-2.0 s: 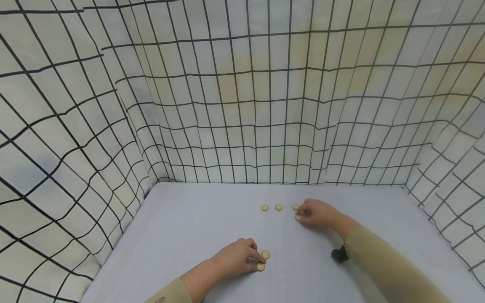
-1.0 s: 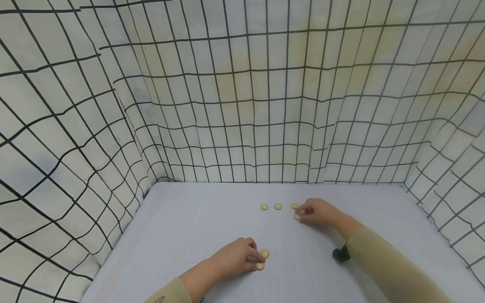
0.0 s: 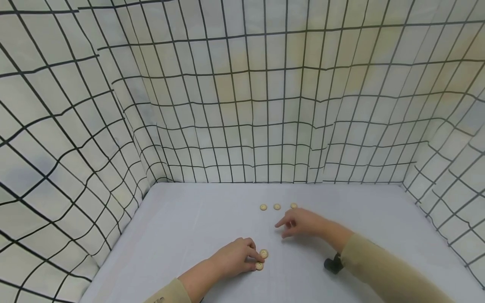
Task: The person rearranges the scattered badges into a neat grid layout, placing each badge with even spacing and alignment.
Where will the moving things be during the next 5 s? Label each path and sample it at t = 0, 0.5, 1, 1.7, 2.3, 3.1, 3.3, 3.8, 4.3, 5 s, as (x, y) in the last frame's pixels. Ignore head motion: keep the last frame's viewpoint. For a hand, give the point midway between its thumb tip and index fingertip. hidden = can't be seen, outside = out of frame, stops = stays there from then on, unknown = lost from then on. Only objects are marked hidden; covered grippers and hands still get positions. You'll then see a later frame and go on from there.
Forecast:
round cream badge: (264, 253) (264, 253) (264, 253) (263, 254) (265, 253) (267, 250) (268, 246) (275, 232) (280, 221) (282, 219)
right hand: (269, 232) (259, 245) (255, 251) (254, 253) (254, 253) (257, 250) (259, 246) (266, 232) (270, 222) (271, 220)

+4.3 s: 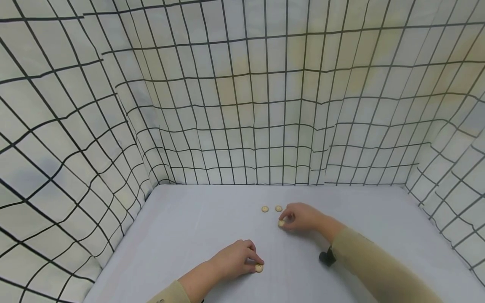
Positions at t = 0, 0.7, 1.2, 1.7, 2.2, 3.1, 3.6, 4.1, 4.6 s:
right hand: (271, 224) (273, 221) (271, 221) (273, 219) (283, 218) (287, 218) stops

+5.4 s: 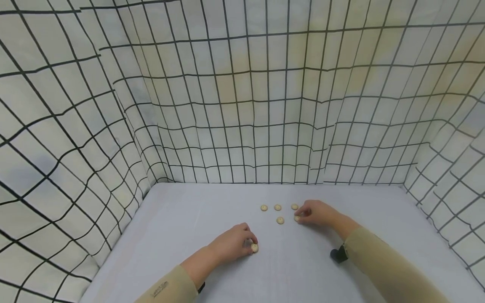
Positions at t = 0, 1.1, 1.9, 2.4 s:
round cream badge: (255, 247) (260, 219) stops
left hand: (246, 248) (251, 218) stops

